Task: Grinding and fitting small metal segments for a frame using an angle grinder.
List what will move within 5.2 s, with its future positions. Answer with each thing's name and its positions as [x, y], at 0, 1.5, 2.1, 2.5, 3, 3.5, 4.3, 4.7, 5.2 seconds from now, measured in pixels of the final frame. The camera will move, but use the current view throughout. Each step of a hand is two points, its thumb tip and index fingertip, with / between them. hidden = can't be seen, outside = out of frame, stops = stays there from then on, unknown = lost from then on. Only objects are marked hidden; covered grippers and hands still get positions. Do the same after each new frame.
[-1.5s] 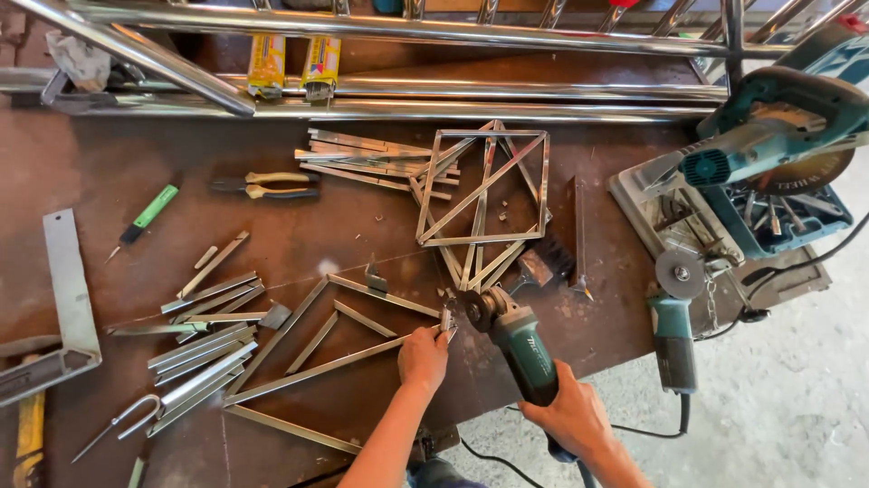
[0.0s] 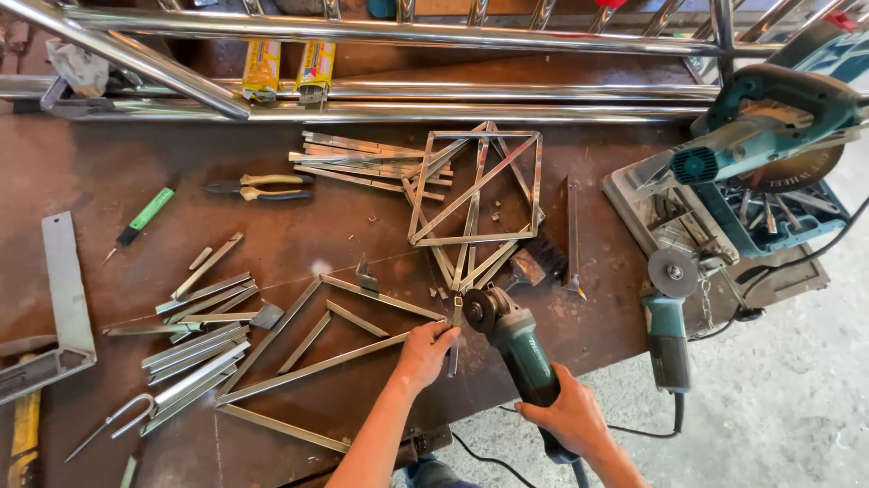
dark green angle grinder with small disc: [524, 357] [524, 356] [550, 367] [579, 363] [584, 347] [568, 343] stops
short metal segment: [455, 333] [432, 313] [374, 340] [332, 390] [325, 377] [324, 361] [410, 347] [401, 341] [332, 323]
short metal segment: [306, 343] [306, 343] [306, 343] [306, 343] [306, 343] [306, 343] [320, 326] [373, 403] [379, 405]
left hand: [454, 334]/[456, 336] [419, 320]/[419, 325] [376, 357]/[366, 351] [335, 386]/[327, 387] [320, 371]/[326, 369] [321, 358]/[323, 359] [320, 345]/[310, 342] [332, 380]/[323, 379] [320, 347]/[311, 347]
right hand: [522, 411]/[547, 370] [525, 408]/[546, 360] [550, 397]/[548, 393] [588, 367]/[565, 375] [580, 346]/[589, 368] [540, 344]/[558, 326] [410, 353]/[415, 341] [404, 331]/[409, 321] [348, 327]/[354, 317]

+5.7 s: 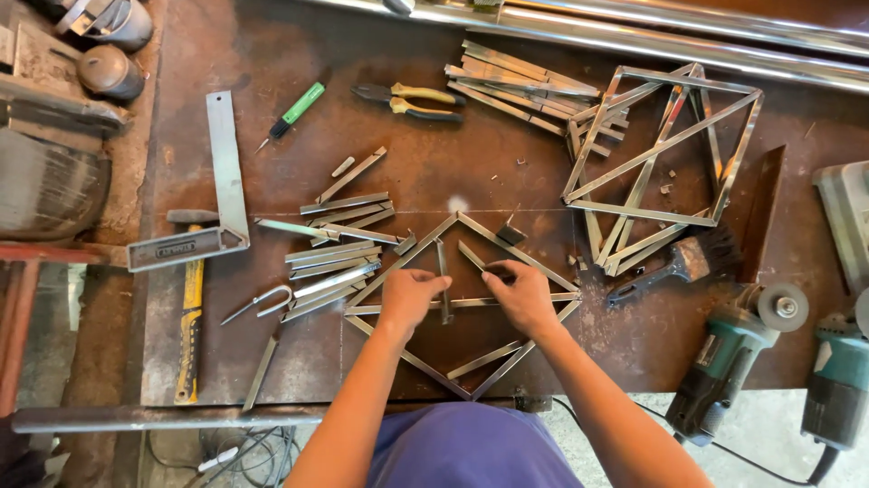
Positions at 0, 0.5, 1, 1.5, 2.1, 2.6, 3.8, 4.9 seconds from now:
short metal segment: [443, 278] [442, 258] [441, 265] [440, 265] [441, 266] [442, 266] [441, 266] [429, 275]
left hand: [448, 284]/[439, 285] [440, 278]/[429, 278] [431, 283]/[429, 273] [432, 276]/[428, 272] [434, 282]/[431, 272] [436, 280]/[434, 275] [428, 280]/[430, 277] [316, 308]/[297, 301]
right hand: [482, 279]/[485, 270] [494, 279]/[501, 271] [487, 285]/[492, 270] [488, 286]/[493, 272] [485, 281]/[489, 268] [491, 288]/[489, 271] [488, 287]/[488, 271] [579, 301]/[590, 298]

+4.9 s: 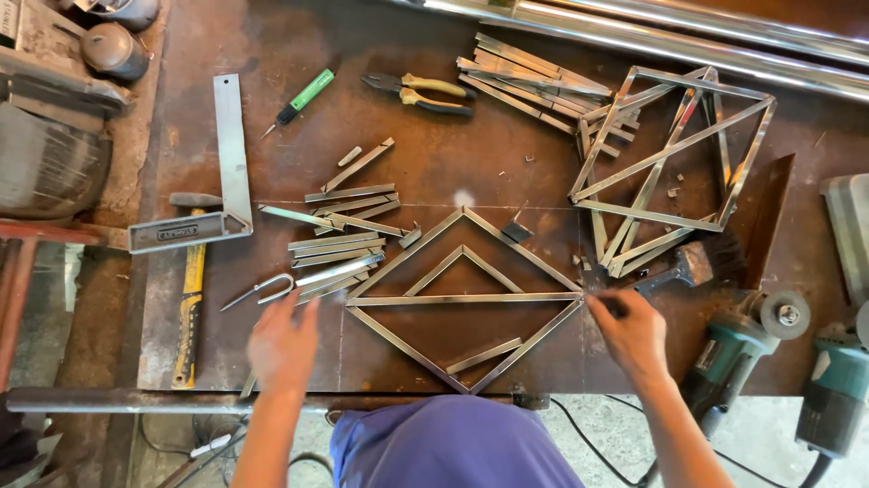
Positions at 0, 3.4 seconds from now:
left hand: [319, 304]/[300, 296] outside

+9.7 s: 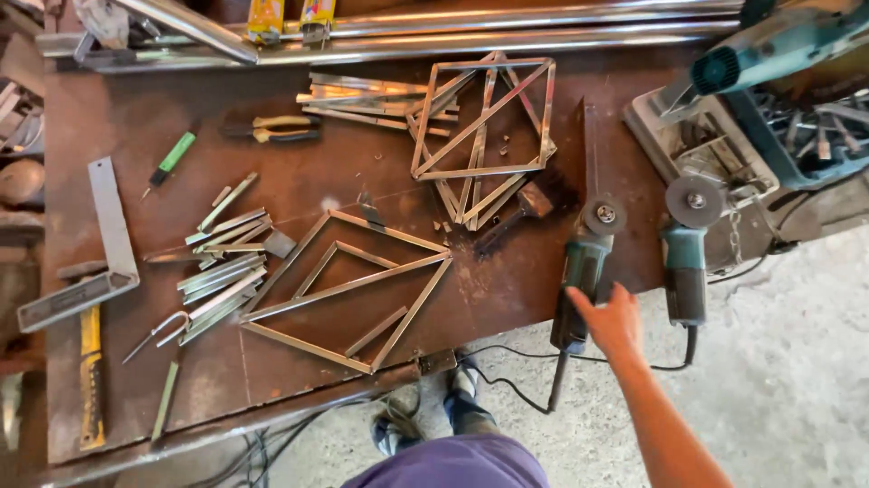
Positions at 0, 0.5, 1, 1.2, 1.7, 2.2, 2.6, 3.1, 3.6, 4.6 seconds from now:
dark green angle grinder with small disc: [581, 278] [602, 252] [615, 247] [613, 247] [613, 247] [613, 247] [613, 247] [618, 251] [619, 243] [616, 272]
teal angle grinder with large grey disc: [686, 260] [686, 260] [686, 260] [686, 260] [686, 260] [687, 256] [691, 241] stops
short shiny metal segment: [227, 293] [227, 293] [227, 293] [242, 281] [253, 314] [264, 345] [318, 361] [363, 330] [325, 346] hidden
right hand: [569, 289]/[614, 289] [590, 275]/[615, 265] [628, 307]/[644, 292] [587, 373]/[603, 357] [578, 405]/[592, 400] [690, 282]/[716, 280] [666, 263]/[692, 265] [605, 267]/[628, 268] [620, 245]/[615, 253] [626, 268]/[615, 279]

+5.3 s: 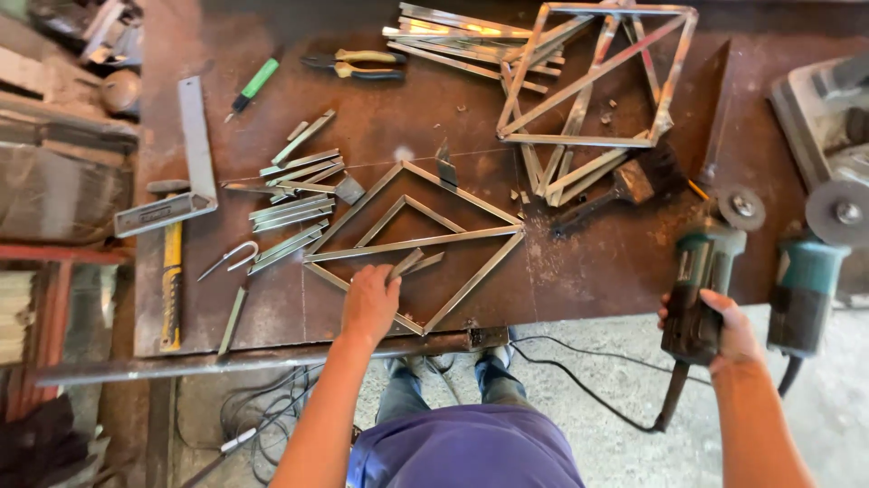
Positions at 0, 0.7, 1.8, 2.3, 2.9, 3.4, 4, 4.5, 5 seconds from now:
dark green angle grinder with small disc: [702, 285] [666, 461] [669, 431] [658, 423] [644, 416] [640, 410] [640, 410] [635, 401] [636, 401]
short shiny metal segment: [402, 266] [496, 355] [538, 324] [535, 324] [533, 321] stops
left hand: [397, 282]/[392, 275] [483, 356]/[487, 350] [540, 322]/[543, 321] [532, 328]/[540, 317] [540, 327]/[539, 313] stops
right hand: [707, 297]/[677, 293] outside/[668, 470] [635, 471]/[681, 420] [637, 470]/[676, 407] [627, 467]/[666, 397] [625, 461]/[661, 390] [627, 460]/[664, 390] [625, 453]/[660, 385] [624, 453]/[660, 384]

